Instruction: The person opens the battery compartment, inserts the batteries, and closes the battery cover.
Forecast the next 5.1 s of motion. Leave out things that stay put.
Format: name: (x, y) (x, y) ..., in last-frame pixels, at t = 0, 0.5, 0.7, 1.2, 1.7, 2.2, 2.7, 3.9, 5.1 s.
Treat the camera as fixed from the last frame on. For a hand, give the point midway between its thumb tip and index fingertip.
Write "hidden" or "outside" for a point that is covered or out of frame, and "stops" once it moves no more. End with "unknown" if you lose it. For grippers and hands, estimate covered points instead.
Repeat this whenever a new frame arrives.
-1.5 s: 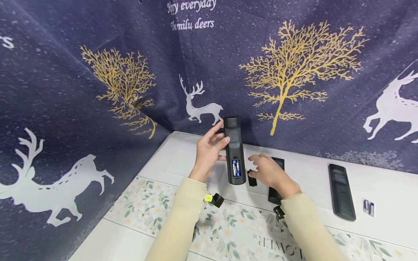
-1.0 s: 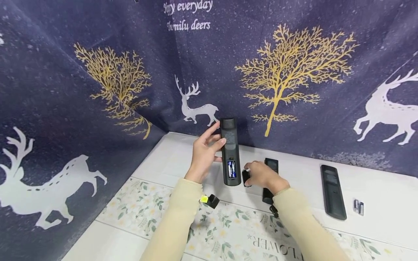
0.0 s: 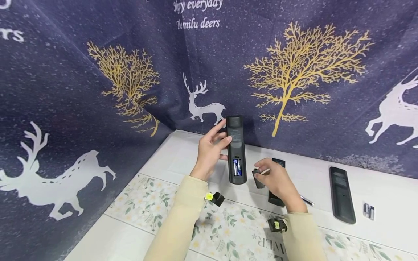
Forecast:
small black battery cover: (258, 178) (264, 167) (264, 165) (248, 168) (245, 169) (245, 168) (244, 169) (242, 169) (241, 170)
right hand: (254, 172) (262, 160) (262, 158) (250, 160) (246, 161) (246, 162) (245, 162) (244, 158) (244, 153)

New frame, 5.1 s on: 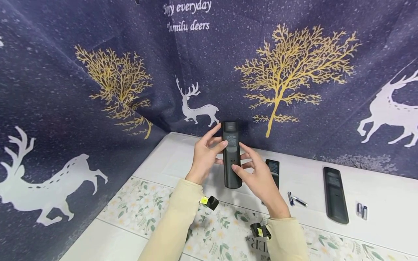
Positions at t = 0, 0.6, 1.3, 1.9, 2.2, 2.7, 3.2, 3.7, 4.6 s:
black remote with rounded end: (231, 154) (230, 164) (228, 174) stops
small black battery cover: (233, 172) (230, 179) (228, 187) (227, 189) stops
left hand: (223, 133) (224, 144) (223, 156) (224, 159) (224, 160) (223, 160) (222, 160) (221, 162) (218, 160)
right hand: (236, 155) (233, 163) (230, 174) (229, 175) (228, 176) (228, 176) (227, 177) (226, 179) (231, 180)

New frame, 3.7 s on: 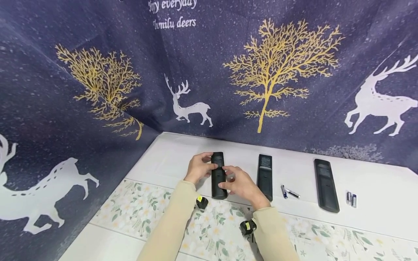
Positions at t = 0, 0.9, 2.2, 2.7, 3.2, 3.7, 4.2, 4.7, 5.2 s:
black remote with rounded end: (218, 175) (226, 171) stops
black rectangular remote: (265, 178) (265, 178) (265, 178) (267, 178) (267, 177) (268, 175) (267, 171) (267, 167) (268, 165)
black rectangular battery cover: (265, 186) (265, 186) (265, 186) (266, 186) (266, 185) (266, 184) (267, 181) (267, 178) (268, 177)
left hand: (214, 160) (211, 158) (259, 157) (260, 157) (260, 160) (260, 162) (261, 158) (260, 152) (261, 150)
right hand: (220, 176) (224, 177) (274, 166) (271, 172) (269, 174) (268, 172) (267, 170) (267, 171) (266, 174)

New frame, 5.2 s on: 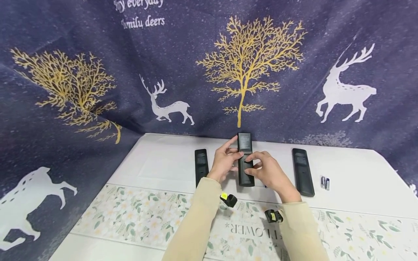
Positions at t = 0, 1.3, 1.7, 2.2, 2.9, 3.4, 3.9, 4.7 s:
black rectangular battery cover: (246, 170) (243, 168) (242, 167) (247, 161) (261, 158) (268, 159) (274, 166) (275, 169)
right hand: (246, 167) (245, 161) (245, 161) (252, 155) (266, 153) (273, 154) (277, 160) (277, 167)

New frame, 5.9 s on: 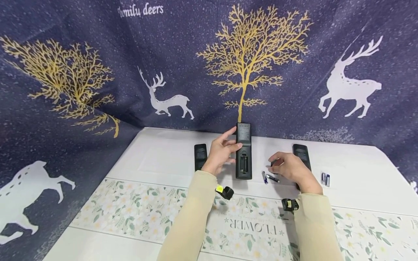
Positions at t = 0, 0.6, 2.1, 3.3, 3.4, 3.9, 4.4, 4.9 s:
blue and silver battery: (265, 177) (265, 177) (263, 173) (262, 165) (262, 164) (261, 157) (253, 159) (245, 162)
right hand: (270, 166) (264, 173) (261, 174) (260, 165) (260, 163) (260, 157) (254, 159) (248, 163)

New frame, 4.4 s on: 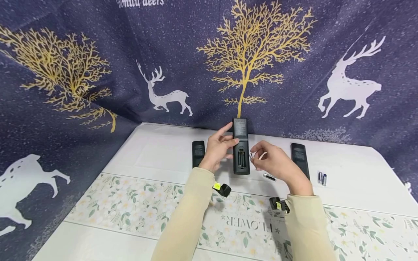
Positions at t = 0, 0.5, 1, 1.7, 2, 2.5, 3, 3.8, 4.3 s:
blue and silver battery: (252, 157) (244, 160) (243, 160) (244, 159) (242, 158) stops
right hand: (253, 157) (247, 161) (243, 165) (243, 164) (245, 160) (244, 150) (243, 149) stops

